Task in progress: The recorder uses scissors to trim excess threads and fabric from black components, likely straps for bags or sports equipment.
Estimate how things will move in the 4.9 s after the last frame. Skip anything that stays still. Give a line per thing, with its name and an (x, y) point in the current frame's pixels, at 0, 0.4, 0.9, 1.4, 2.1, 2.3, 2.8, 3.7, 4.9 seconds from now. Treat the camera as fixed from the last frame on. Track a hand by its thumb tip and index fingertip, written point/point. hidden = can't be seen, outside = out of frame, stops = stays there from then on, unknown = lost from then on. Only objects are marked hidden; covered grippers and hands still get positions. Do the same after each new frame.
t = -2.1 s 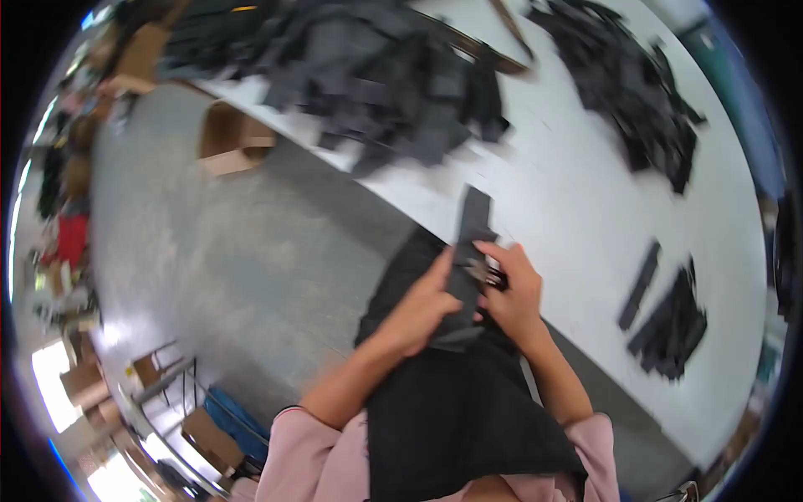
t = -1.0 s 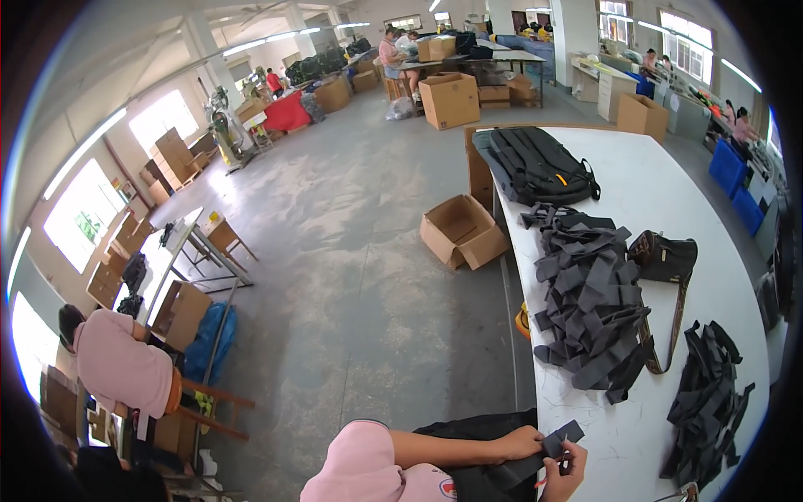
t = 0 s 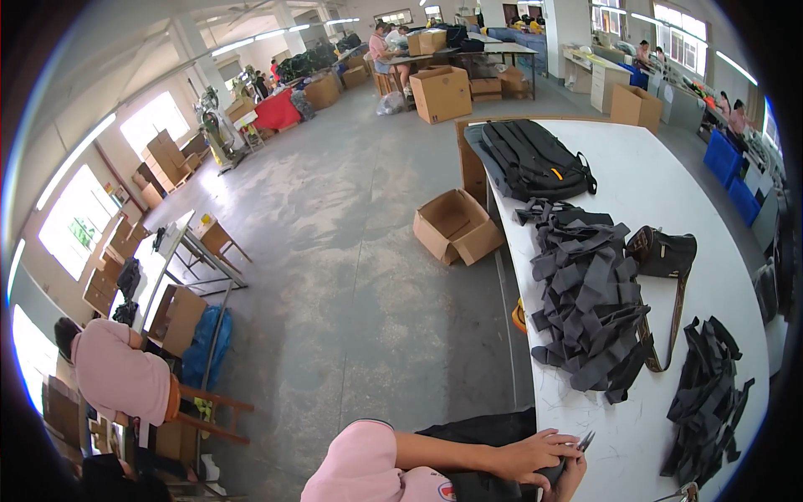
thread snips with orange cord: (585, 443) (563, 461) (568, 477) (567, 475) (566, 481) (562, 479) (560, 473) (596, 474) (570, 471)
dark gray stitched strap: (547, 474) (547, 452) (549, 451) (551, 450) (551, 454) (549, 454) (546, 458) (545, 467) (551, 453)
left hand: (546, 488)/(548, 466) (539, 469)/(542, 447) (552, 456)/(563, 447) (556, 451)/(564, 446) (552, 456)/(563, 451) (550, 457)/(560, 452) (545, 465)/(555, 458) (553, 451)/(547, 463) (557, 461)/(551, 455)
right hand: (574, 445)/(564, 442) (552, 449)/(557, 453) (560, 478)/(577, 472) (561, 477)/(577, 471) (559, 480)/(572, 474) (557, 479)/(569, 474) (553, 473)/(566, 471) (584, 467)/(579, 468) (570, 469)/(575, 465)

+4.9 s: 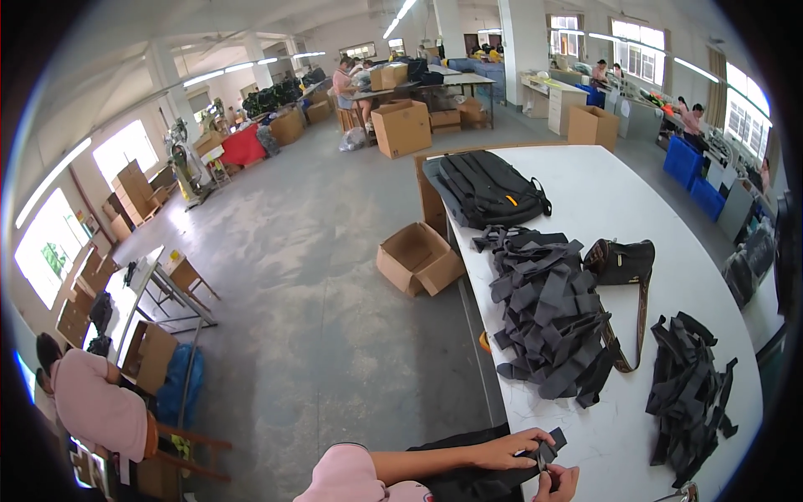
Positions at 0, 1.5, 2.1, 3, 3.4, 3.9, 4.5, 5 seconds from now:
thread snips with orange cord: (547, 473) (504, 484) (552, 462) (550, 477) (542, 473) (542, 471) (537, 469) (533, 494)
dark gray stitched strap: (524, 458) (530, 434) (529, 453) (529, 454) (530, 455) (526, 457) (523, 459) (519, 461)
left hand: (532, 465)/(526, 460) (548, 409)/(553, 413) (528, 454)/(535, 448) (532, 450)/(528, 451) (533, 454)/(528, 455) (528, 459)/(524, 459) (525, 465)/(523, 461) (526, 450)/(505, 454)
right hand: (546, 471)/(550, 466) (511, 478)/(519, 460) (536, 458)/(535, 464) (540, 476)/(558, 468) (539, 477)/(552, 465) (538, 478)/(552, 465) (533, 477)/(546, 464) (524, 486)/(549, 469)

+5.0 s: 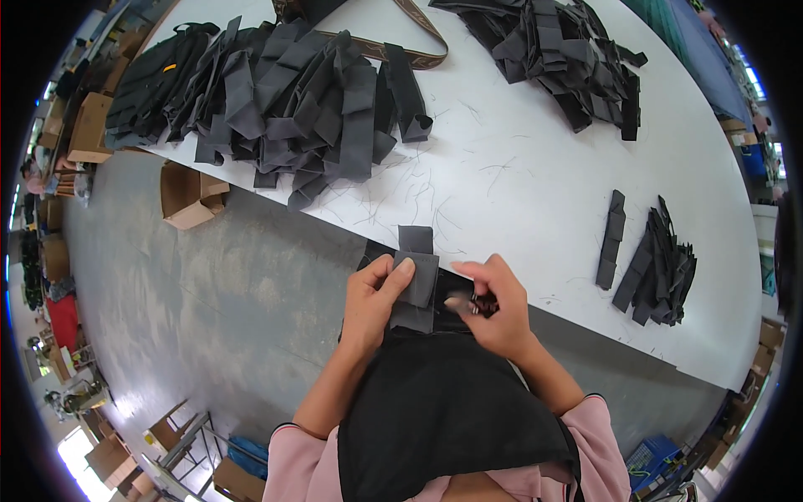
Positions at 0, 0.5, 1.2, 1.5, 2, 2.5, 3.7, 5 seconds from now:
thread snips with orange cord: (474, 304) (463, 246) (449, 285) (462, 295) (444, 312) (452, 314) (451, 327) (610, 261)
dark gray stitched strap: (415, 279) (411, 282) (404, 283) (410, 286) (418, 289) (421, 288) (415, 276) (310, 84)
left hand: (408, 261)/(394, 287) (402, 257)/(412, 272) (390, 255)/(405, 265) (396, 258)/(406, 273) (409, 262)/(404, 291) (410, 263)/(402, 293) (405, 248)/(415, 266) (287, 128)/(299, 107)
right hand: (455, 300)/(456, 264) (450, 254)/(450, 246) (439, 295)/(439, 271) (454, 300)/(453, 282) (446, 317)/(450, 301) (448, 318)/(453, 304) (460, 334)/(453, 320) (600, 253)/(617, 253)

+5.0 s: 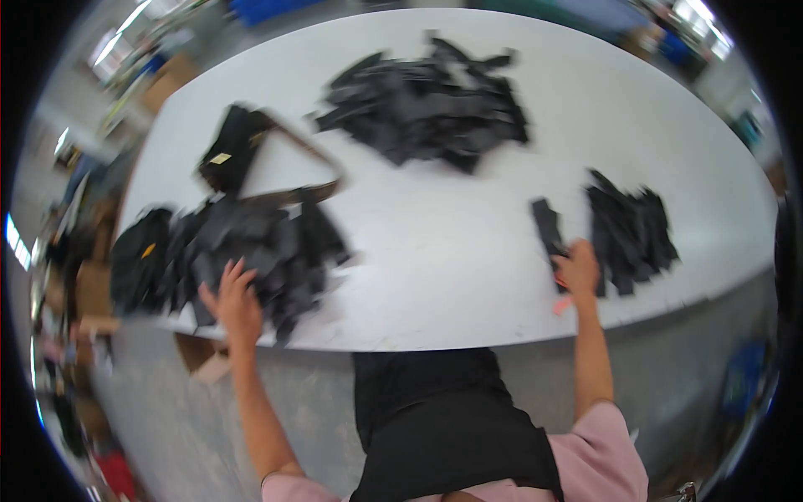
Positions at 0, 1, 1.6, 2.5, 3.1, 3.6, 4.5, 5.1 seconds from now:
thread snips with orange cord: (571, 260) (455, 300) (442, 313) (408, 353) (413, 352) (403, 361) (410, 354) (401, 375)
dark gray stitched strap: (551, 241) (421, 302) (409, 345) (390, 370) (393, 373) (389, 369) (386, 380) (385, 387)
left hand: (248, 289)/(249, 272) (443, 323)/(404, 293) (394, 342)/(396, 333) (367, 335)/(379, 358) (369, 338)/(384, 358) (369, 339)/(376, 359) (371, 340)/(390, 358) (378, 345)/(398, 366)
right hand: (559, 259)/(574, 249) (432, 317)/(439, 306) (434, 328)/(423, 312) (412, 359)/(401, 343) (416, 360)/(407, 342) (409, 367)/(401, 350) (414, 361)/(404, 348) (417, 373)/(403, 368)

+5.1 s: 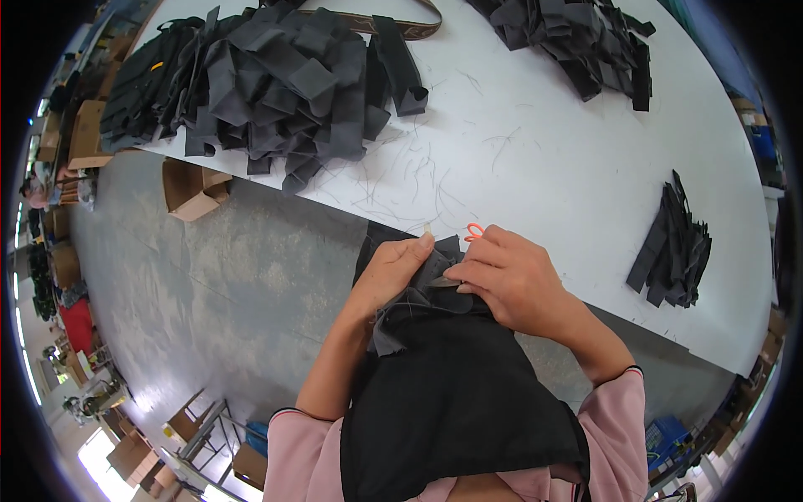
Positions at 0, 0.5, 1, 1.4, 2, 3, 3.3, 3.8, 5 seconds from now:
thread snips with orange cord: (452, 282) (455, 288) (458, 304) (545, 274) (487, 254) (480, 274) (468, 270) (456, 272) (443, 290)
dark gray stitched strap: (423, 291) (422, 292) (427, 293) (430, 279) (433, 235) (421, 231) (421, 230) (405, 214) (405, 222)
left hand: (428, 232)/(438, 266) (428, 232)/(436, 267) (433, 237)/(439, 270) (422, 229)/(431, 255) (440, 273)/(434, 238) (438, 268)/(425, 231) (435, 264)/(415, 227) (389, 217)/(432, 205) (382, 219)/(429, 204)
right hand: (470, 287)/(460, 275) (470, 289)/(457, 276) (465, 291)/(446, 280) (500, 271)/(497, 275) (472, 260)/(470, 234) (478, 283)/(479, 260) (478, 280)/(476, 259) (449, 280)/(455, 258) (452, 297)/(453, 278)

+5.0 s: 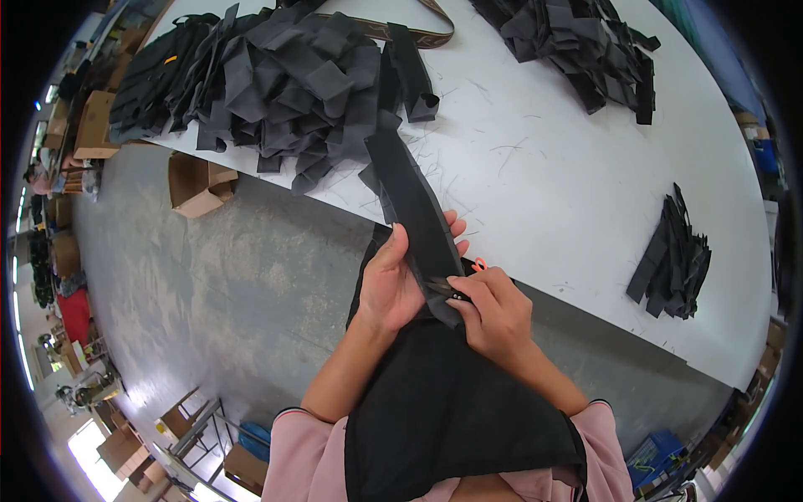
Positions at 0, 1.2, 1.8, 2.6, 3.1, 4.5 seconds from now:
thread snips with orange cord: (449, 291) (484, 276) (486, 278) (444, 292) (431, 291) (483, 255)
dark gray stitched strap: (414, 223) (420, 224) (432, 231) (430, 242) (434, 244) (432, 261)
left hand: (392, 220)/(438, 208) (400, 235)/(434, 223) (410, 238)/(438, 227) (430, 249)/(466, 231) (432, 249)/(469, 233) (427, 239)/(439, 233)
right hand: (458, 298)/(459, 280) (478, 281)/(487, 263) (486, 282)/(492, 265) (449, 297)/(447, 279) (442, 298)/(438, 283) (487, 263)/(491, 242)

